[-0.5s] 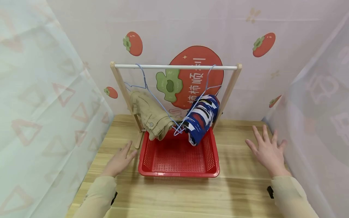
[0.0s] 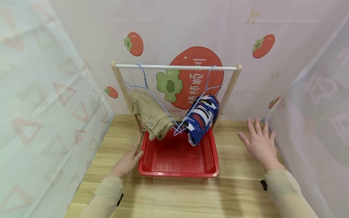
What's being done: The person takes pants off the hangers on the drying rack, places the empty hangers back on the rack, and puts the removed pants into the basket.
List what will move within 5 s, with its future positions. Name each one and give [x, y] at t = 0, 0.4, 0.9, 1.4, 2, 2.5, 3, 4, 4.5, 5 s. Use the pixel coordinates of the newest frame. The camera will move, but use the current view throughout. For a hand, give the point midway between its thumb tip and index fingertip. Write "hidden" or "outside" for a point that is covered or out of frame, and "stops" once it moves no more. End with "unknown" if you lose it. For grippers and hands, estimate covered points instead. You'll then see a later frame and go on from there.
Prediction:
blue and white patterned pants: [201, 118] [201, 118] [201, 118] [201, 118] [201, 118] [205, 110] [204, 114] [203, 120] stops
light blue wire hanger: [198, 101] [198, 101] [198, 101] [198, 101] [198, 101] [199, 101] [204, 103] [211, 103] stops
left hand: [137, 148] [139, 150] [139, 153] stops
right hand: [242, 126] [232, 121] unknown

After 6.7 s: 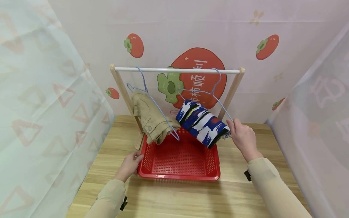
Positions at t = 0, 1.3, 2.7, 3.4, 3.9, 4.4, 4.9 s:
blue and white patterned pants: [202, 124] [205, 123] [206, 132] [206, 132] [206, 131] [207, 130] [205, 126]
light blue wire hanger: [210, 104] [214, 104] [216, 110] stops
left hand: [140, 157] [140, 157] [140, 157] [149, 151] [187, 162] [205, 155] [213, 151]
right hand: [230, 126] [237, 123] [244, 132] [245, 132] [245, 131] [245, 133] [241, 135]

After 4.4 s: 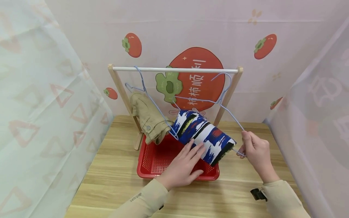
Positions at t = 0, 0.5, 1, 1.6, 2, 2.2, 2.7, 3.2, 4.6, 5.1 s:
light blue wire hanger: [215, 115] [216, 115] [218, 116] [219, 116] [219, 118] [219, 118] [216, 119] [218, 117] [216, 121] [215, 124]
left hand: [202, 161] [209, 157] [212, 150] [207, 153] [202, 154] [200, 152] [203, 151] [201, 154] [196, 147] [194, 142]
right hand: [242, 140] [239, 143] [236, 149] [237, 149] [238, 150] [237, 150] [236, 152] [239, 151] [242, 155] [240, 155]

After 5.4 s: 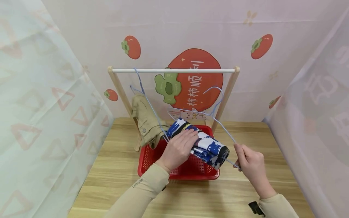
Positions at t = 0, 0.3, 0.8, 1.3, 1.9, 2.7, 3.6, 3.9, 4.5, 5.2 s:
blue and white patterned pants: [201, 143] [201, 143] [202, 139] [201, 137] [202, 138] [205, 143] [205, 153] stops
light blue wire hanger: [209, 126] [208, 128] [212, 128] [214, 126] [214, 124] [214, 126] [219, 110] [223, 105] stops
left hand: [194, 139] [191, 137] [184, 131] [182, 129] [178, 126] [178, 130] [185, 139] [186, 141] stops
right hand: [235, 154] [237, 157] [238, 160] [239, 160] [237, 162] [242, 156] [249, 135] [250, 129] [249, 129] [219, 154]

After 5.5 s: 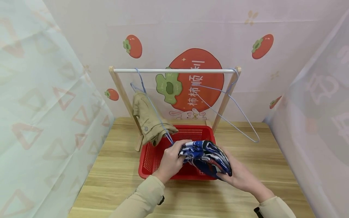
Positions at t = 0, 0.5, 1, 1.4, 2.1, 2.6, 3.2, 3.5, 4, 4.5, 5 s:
blue and white patterned pants: [204, 157] [196, 160] [189, 154] [187, 148] [188, 140] [183, 138] [178, 145] [177, 149] [178, 153] stops
left hand: [186, 146] [176, 153] [166, 150] [166, 148] [166, 141] [163, 140] [159, 145] [157, 148] [158, 151] [157, 155] [151, 156]
right hand: [215, 161] [217, 165] [210, 156] [205, 152] [206, 146] [201, 145] [196, 155] [193, 159] [190, 163] [190, 166] [191, 166]

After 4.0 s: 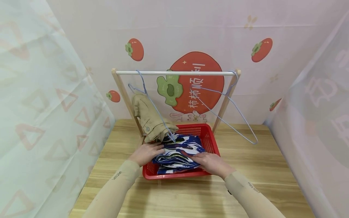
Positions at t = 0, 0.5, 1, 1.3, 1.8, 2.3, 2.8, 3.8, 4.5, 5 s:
khaki pants: [152, 120] [152, 120] [152, 120] [152, 120] [152, 120] [152, 120] [154, 118] [152, 115] [154, 114] [160, 115]
light blue wire hanger: [150, 101] [150, 101] [150, 101] [150, 101] [150, 101] [150, 101] [150, 101] [152, 101] [154, 102] [158, 103]
left hand: [159, 153] [157, 156] [152, 158] [150, 155] [142, 136] [148, 129] [152, 128] [156, 129] [159, 131] [163, 133]
right hand: [191, 165] [190, 168] [192, 168] [193, 164] [191, 148] [184, 139] [175, 135] [167, 128] [169, 124] [177, 124]

